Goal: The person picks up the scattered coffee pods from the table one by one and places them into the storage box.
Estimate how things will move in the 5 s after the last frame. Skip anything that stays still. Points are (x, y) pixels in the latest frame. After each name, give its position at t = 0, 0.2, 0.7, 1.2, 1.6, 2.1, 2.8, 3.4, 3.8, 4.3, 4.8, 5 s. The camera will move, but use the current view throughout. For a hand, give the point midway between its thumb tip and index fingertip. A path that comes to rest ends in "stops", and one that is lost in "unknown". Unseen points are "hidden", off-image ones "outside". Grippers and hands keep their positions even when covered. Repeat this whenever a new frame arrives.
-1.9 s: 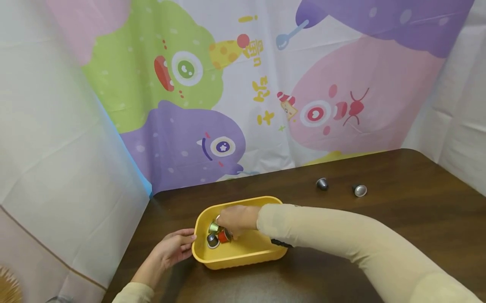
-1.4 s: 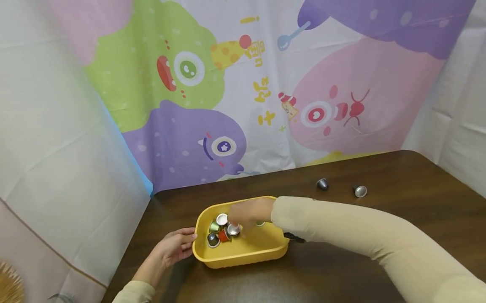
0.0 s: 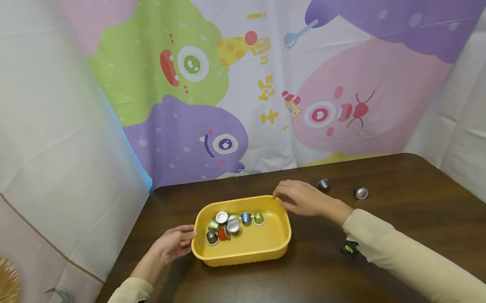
dark purple coffee pod: (323, 184) (323, 184) (322, 183) (322, 182) (322, 183) (321, 183) (318, 189) (311, 193) (310, 196) (311, 200) stops
right hand: (272, 199) (281, 195) (301, 185) (312, 181) (315, 180) (313, 182) (310, 188) (302, 193) (301, 195) (301, 199) stops

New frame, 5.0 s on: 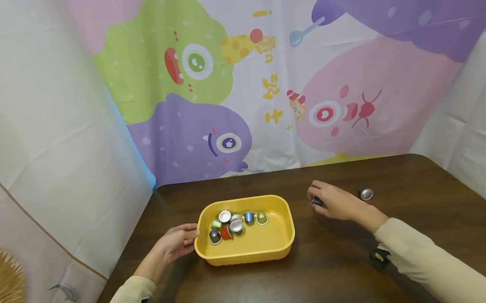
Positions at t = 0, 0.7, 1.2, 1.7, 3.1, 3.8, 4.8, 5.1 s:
dark purple coffee pod: (317, 201) (309, 203) (300, 200) (285, 202) (256, 214) (252, 223) (248, 229) (248, 227)
right hand: (306, 201) (298, 203) (291, 201) (276, 202) (255, 211) (249, 216) stops

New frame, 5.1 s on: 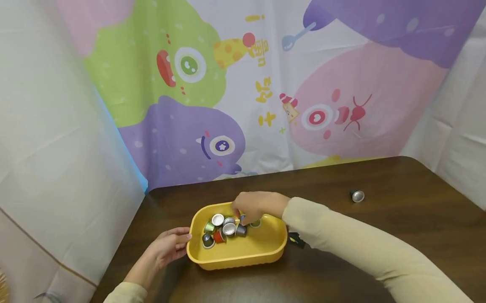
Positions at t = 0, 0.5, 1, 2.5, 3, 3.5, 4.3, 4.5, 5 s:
dark coffee pod with silver lid: (357, 196) (357, 196) (357, 196) (357, 196) (354, 196) (351, 198) (334, 200) (329, 200) (319, 202)
right hand: (239, 218) (260, 206) (278, 200) (337, 193) (342, 194) (341, 196) (325, 197) (320, 198) (309, 200)

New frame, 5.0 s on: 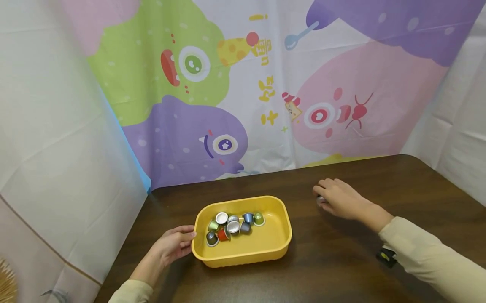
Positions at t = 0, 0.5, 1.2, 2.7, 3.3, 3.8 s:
dark coffee pod with silver lid: (322, 199) (312, 201) (296, 205) (256, 223) (257, 228) (260, 227)
right hand: (312, 198) (304, 200) (289, 204) (251, 216) (251, 220) (252, 216)

